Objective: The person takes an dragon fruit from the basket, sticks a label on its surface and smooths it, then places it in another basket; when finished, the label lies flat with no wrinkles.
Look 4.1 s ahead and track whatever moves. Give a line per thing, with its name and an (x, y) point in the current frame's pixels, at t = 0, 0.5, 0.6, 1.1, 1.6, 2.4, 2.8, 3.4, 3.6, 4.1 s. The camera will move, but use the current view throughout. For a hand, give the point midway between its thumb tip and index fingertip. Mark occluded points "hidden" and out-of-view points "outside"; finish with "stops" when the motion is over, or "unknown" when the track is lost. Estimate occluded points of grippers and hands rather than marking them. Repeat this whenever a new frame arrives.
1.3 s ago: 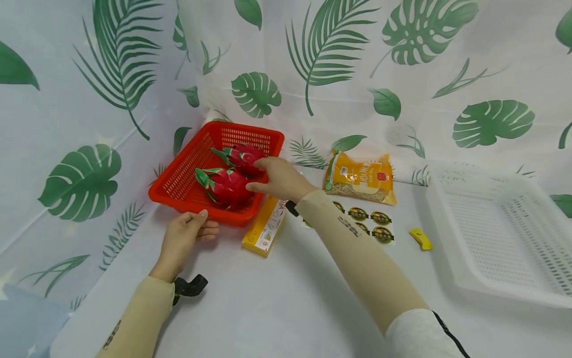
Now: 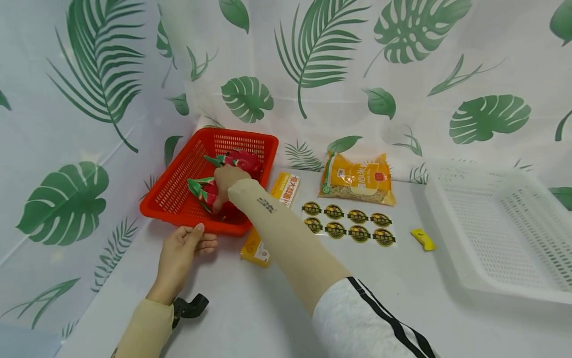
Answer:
red dragon fruit with green tips: (215, 196) (210, 190) (210, 187) (237, 188) (295, 224) (363, 289) (372, 301) (372, 297) stops
left hand: (215, 228) (216, 227) (216, 227) (216, 226) (218, 228) (218, 228) (219, 229) (274, 241) (302, 231) (320, 211)
right hand: (227, 202) (223, 195) (224, 193) (250, 189) (307, 223) (377, 290) (386, 302) (389, 297) (391, 296) (396, 298)

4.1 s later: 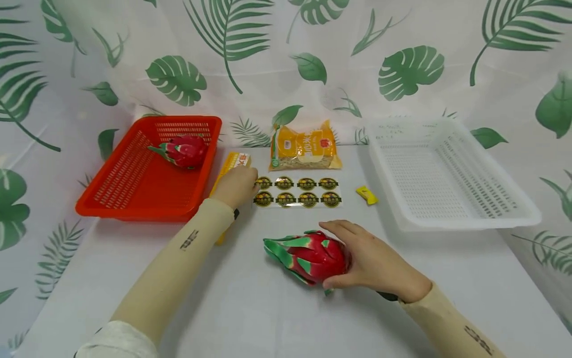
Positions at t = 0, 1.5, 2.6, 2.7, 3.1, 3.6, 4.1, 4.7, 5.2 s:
round gold and black label: (264, 183) (264, 183) (264, 187) (264, 187) (264, 183) (273, 181) (287, 187) (306, 195) (325, 220)
left hand: (266, 186) (269, 192) (265, 194) (264, 194) (263, 194) (264, 194) (269, 188) (306, 201) (322, 225)
right hand: (330, 254) (324, 227) (275, 183) (276, 183) (276, 180) (286, 177) (300, 183) (319, 194) (345, 224)

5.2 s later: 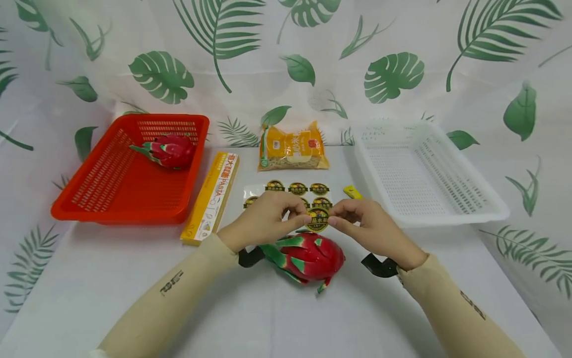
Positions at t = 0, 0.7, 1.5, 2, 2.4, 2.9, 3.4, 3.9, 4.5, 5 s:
round gold and black label: (317, 219) (337, 250) (335, 260) stops
left hand: (316, 223) (331, 256) (327, 265) (333, 266) (331, 266) (330, 258) (330, 255) (335, 264) (331, 263) (320, 254)
right hand: (336, 222) (355, 248) (349, 260) (348, 259) (349, 259) (347, 252) (347, 254) (348, 257) (358, 250) (436, 230)

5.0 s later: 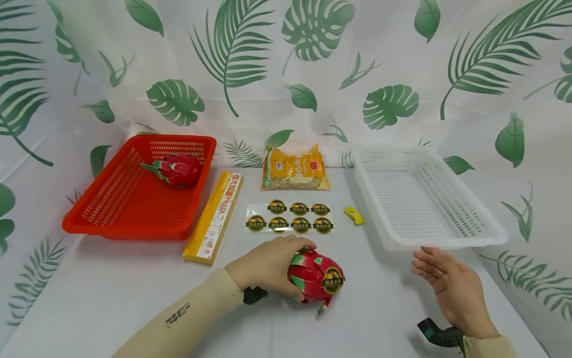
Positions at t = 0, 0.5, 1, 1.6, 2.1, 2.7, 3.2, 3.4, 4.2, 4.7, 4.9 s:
red dragon fruit with green tips: (311, 275) (315, 275) (343, 247) (389, 193) (419, 189) (419, 190) (423, 195) (420, 202) (417, 206) stops
round gold and black label: (333, 280) (337, 277) (366, 246) (413, 189) (443, 186) hidden hidden hidden (442, 208) stops
left hand: (321, 270) (326, 272) (354, 244) (399, 191) (428, 188) (430, 193) (434, 198) (432, 201) (421, 178) (373, 185) (344, 194)
right hand: (435, 248) (463, 242) (462, 242) (463, 243) (463, 243) (467, 246) (467, 245) (468, 246) (468, 245) (458, 244) (437, 247)

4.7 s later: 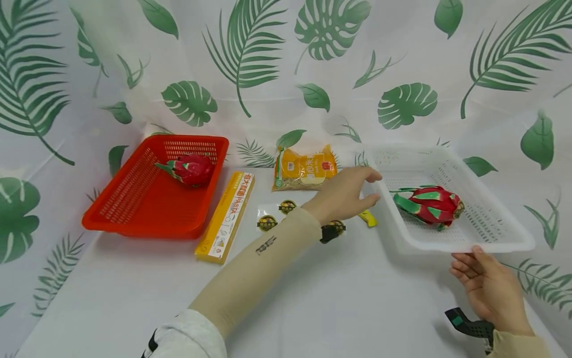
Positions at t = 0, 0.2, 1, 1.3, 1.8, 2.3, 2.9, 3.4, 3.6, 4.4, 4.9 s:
red dragon fruit with green tips: (190, 169) (190, 169) (190, 169) (190, 169) (190, 169) (190, 169) (190, 170) (190, 170) (189, 170) (185, 165) (180, 157)
left hand: (388, 187) (358, 195) (230, 229) (191, 237) (182, 231) stops
right hand: (476, 248) (454, 251) (375, 250) (348, 232) (272, 192) (214, 160) (203, 163) (197, 169) (197, 169) (192, 161) (189, 155)

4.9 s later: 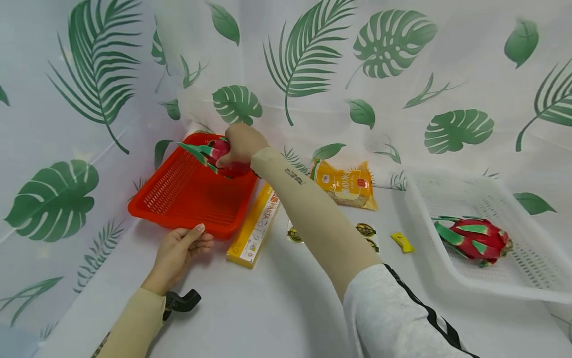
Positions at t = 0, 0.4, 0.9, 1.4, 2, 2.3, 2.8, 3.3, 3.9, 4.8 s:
red dragon fruit with green tips: (224, 157) (247, 161) (280, 191) (315, 242) (344, 289) (346, 294) (348, 294) (352, 294) stops
left hand: (217, 229) (216, 228) (218, 227) (221, 228) (220, 227) (221, 228) (229, 234) (282, 243) (315, 214) (318, 223)
right hand: (233, 156) (252, 160) (288, 191) (326, 241) (357, 288) (360, 291) (358, 284) (362, 279) (365, 273) (356, 234)

